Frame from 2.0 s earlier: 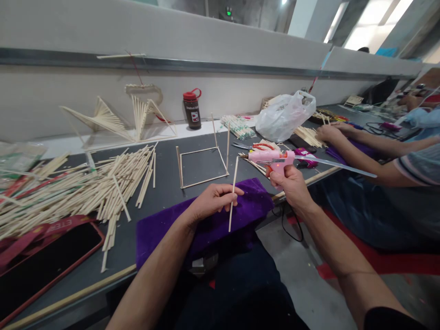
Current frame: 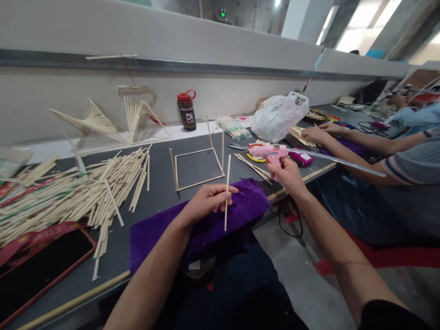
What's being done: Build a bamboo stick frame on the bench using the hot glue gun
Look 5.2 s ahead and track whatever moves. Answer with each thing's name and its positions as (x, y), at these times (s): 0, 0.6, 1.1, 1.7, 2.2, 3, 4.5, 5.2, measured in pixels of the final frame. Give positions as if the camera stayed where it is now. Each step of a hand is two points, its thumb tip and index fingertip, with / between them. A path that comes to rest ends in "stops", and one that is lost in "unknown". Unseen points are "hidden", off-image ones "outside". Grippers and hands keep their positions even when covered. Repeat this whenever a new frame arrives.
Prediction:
pink hot glue gun: (269, 152) (259, 151) (254, 155) (257, 159) stops
bamboo stick: (228, 192) (228, 192) (224, 191) (227, 188) (187, 124) (182, 127) (179, 131) (178, 129)
left hand: (232, 195)/(238, 193) (233, 195)/(238, 193) (230, 191)/(235, 189) (185, 187)/(193, 194) (162, 159)/(166, 155) (171, 161)/(173, 158) (174, 161)/(176, 158) (176, 159)/(178, 160)
right hand: (267, 165)/(270, 164) (259, 156)/(264, 160) (253, 161)/(249, 157) (215, 173)/(205, 174) (181, 143)/(181, 148) (179, 142)/(179, 145) (178, 145)/(175, 147) (178, 145)/(176, 146)

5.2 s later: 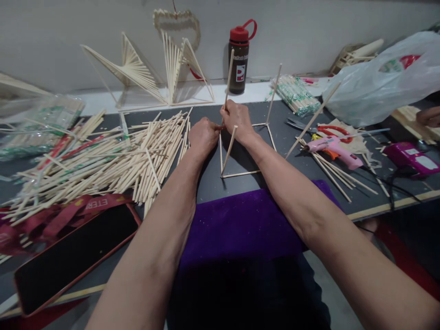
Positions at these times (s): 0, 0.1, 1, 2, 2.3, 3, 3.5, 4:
bamboo stick: (228, 85) (227, 85) (224, 86) (216, 84) (216, 83) (219, 82) (219, 87) (216, 88)
left hand: (219, 129)/(219, 129) (219, 129)/(219, 130) (214, 130)/(218, 127) (219, 121)/(216, 126) stops

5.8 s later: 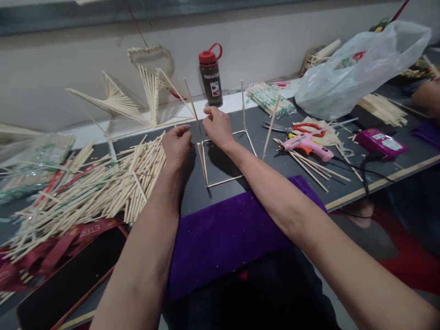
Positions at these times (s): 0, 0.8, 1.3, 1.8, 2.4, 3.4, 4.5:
left hand: (190, 136)/(191, 128) (170, 157)/(168, 165) unknown
right hand: (208, 119)/(203, 112) (174, 81)/(171, 79) (355, 133)/(342, 131) (341, 153)/(333, 156) (309, 173)/(304, 178) (214, 174)/(215, 176) (215, 179)/(213, 180)

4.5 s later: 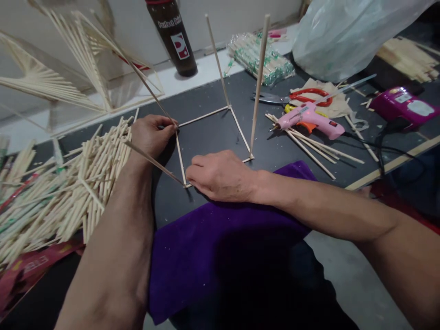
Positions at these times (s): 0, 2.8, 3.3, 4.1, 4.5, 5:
bamboo stick: (329, 147) (329, 147) (323, 141) (355, 179) (253, 242) (220, 287)
right hand: (191, 180)/(191, 179) (289, 230)/(283, 225) (344, 149)/(340, 145) outside/(429, 230) (350, 279)/(328, 271) (320, 273)/(308, 269)

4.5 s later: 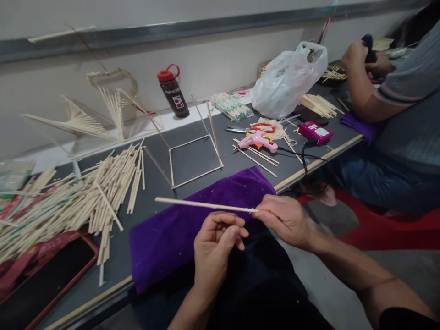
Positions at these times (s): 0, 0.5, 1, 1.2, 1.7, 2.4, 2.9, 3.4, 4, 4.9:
pink hot glue gun: (257, 140) (257, 140) (257, 140) (257, 140) (255, 139) (290, 138) (267, 165) (272, 170) stops
bamboo stick: (208, 205) (187, 225) (216, 223) (224, 239) (206, 160) (188, 173) (180, 177) stops
left hand: (238, 223)/(236, 225) (229, 218)/(229, 221) (240, 228)/(247, 227) (254, 233)/(266, 235) (219, 160)/(214, 165) (212, 169)/(212, 171) (205, 171)/(205, 172) stops
right hand: (256, 215)/(254, 222) (247, 222)/(245, 226) (253, 225)/(257, 235) (256, 223)/(264, 232) (266, 143)/(268, 141) (288, 149)/(283, 148) (267, 185)/(266, 174) (271, 179)/(266, 184) (270, 181)/(273, 194) (271, 182)/(271, 192)

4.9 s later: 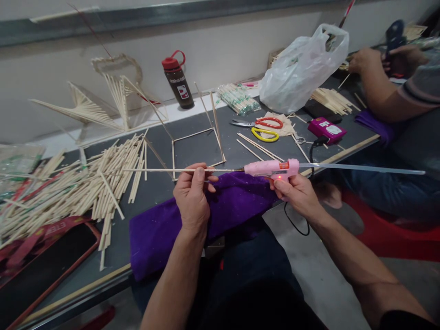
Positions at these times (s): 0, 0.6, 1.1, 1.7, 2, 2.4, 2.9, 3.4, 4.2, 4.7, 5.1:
pink hot glue gun: (274, 170) (273, 170) (274, 170) (272, 172) (282, 161) (288, 106) (267, 122) (271, 125) stops
bamboo stick: (179, 171) (179, 170) (180, 170) (176, 171) (167, 175) (168, 174) (166, 175) (158, 154) (187, 135) (191, 135) (193, 134)
left hand: (203, 165)/(205, 166) (204, 165)/(205, 167) (205, 166)/(206, 168) (201, 165)/(200, 166) (199, 166)/(199, 165) (201, 167)/(202, 165) (196, 167)/(196, 166) (196, 151)/(197, 149) (209, 145)/(209, 147) (211, 145)/(210, 147) (213, 145)/(212, 147)
right hand: (274, 181)/(273, 191) (273, 181)/(277, 193) (273, 181)/(273, 190) (272, 182)/(268, 189) (282, 168)/(281, 174) (284, 110)/(285, 117) (269, 121)/(270, 125) (247, 133)/(248, 129) (232, 150)/(228, 153) stops

